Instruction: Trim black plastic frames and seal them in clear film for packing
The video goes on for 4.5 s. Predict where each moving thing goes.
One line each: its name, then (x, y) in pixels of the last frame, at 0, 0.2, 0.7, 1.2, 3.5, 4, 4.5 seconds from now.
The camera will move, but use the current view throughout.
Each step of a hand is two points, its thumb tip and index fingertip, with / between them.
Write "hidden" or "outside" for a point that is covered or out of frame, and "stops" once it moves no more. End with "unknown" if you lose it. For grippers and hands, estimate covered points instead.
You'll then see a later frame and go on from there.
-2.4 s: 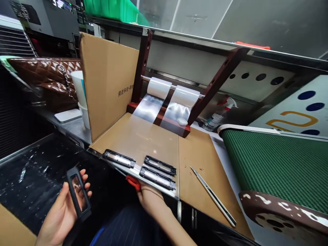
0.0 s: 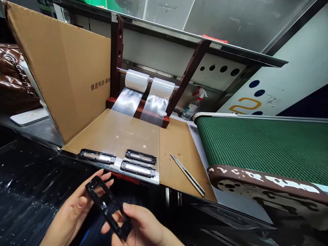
black plastic frame: (108, 207) (106, 203) (118, 148) (108, 144) (105, 144) stops
utility knife: (188, 176) (188, 176) (188, 176) (188, 176) (184, 163) (187, 173) (172, 166)
left hand: (85, 192)/(97, 171) (92, 195)/(100, 175) (79, 123)/(87, 121) (95, 121)/(99, 121) unknown
right hand: (119, 205)/(101, 236) (121, 205)/(103, 217) (126, 158)/(125, 150) (115, 150)/(115, 143) (192, 173)/(185, 162) (199, 192)/(188, 172) (182, 182)/(177, 166)

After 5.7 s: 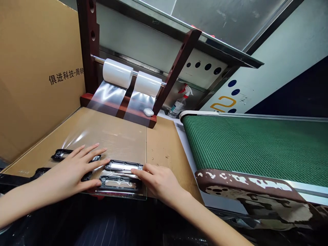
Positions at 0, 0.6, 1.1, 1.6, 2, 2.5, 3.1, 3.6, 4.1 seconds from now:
utility knife: (128, 172) (145, 175) (162, 174) (72, 167) (63, 163) (82, 161) (108, 164) (170, 156) (180, 175)
left hand: (100, 179)/(111, 160) (98, 178)/(109, 160) (79, 164)/(87, 142) (46, 168)/(60, 150) (49, 166)/(63, 150) (49, 167)/(62, 150) (46, 165)/(60, 150) unknown
right hand: (141, 176)/(133, 170) (159, 177)/(150, 174) (174, 179)/(164, 172) (92, 168)/(83, 162) (80, 171)/(72, 158) (98, 164)/(89, 160) (122, 166)/(113, 162) (177, 171)/(170, 155) (136, 193)/(137, 182)

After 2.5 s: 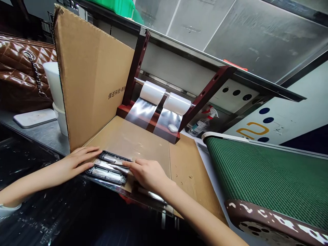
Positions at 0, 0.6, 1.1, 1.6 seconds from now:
utility knife: (122, 165) (142, 172) (198, 178) (209, 201)
right hand: (131, 170)/(124, 164) (153, 177)/(144, 172) (203, 195)/(196, 176) (162, 208)/(164, 197)

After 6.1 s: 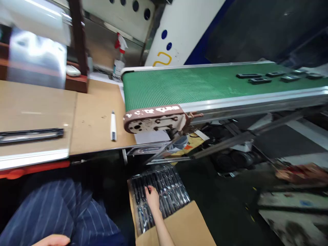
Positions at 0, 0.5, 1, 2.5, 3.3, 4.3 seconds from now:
right hand: (144, 184)/(146, 183) outside outside outside outside (12, 201)/outside

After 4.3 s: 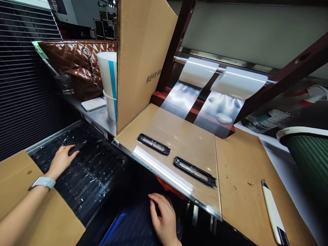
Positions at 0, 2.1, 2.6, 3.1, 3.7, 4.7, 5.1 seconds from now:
black plastic frame: (195, 172) (190, 170) (191, 167) (190, 171) (188, 182) hidden hidden
right hand: (154, 202)/(149, 197) (199, 186)/(198, 162) (199, 178)/(197, 157) (200, 180)/(195, 160) (201, 195)/(194, 172) (169, 167)/(164, 147) (163, 152)/(163, 135)

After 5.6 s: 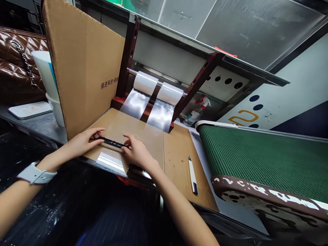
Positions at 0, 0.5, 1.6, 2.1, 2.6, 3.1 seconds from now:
black plastic frame: (112, 143) (101, 157) stops
left hand: (106, 138)/(105, 130) (92, 153)/(95, 139) (134, 178)/(136, 161) (140, 169)/(136, 155) (136, 170)/(135, 157) (132, 171)/(133, 159)
right hand: (123, 147)/(122, 135) (116, 162)/(114, 148) (154, 186)/(157, 166) (152, 175)/(156, 161) (155, 176)/(156, 163) (159, 180)/(158, 167)

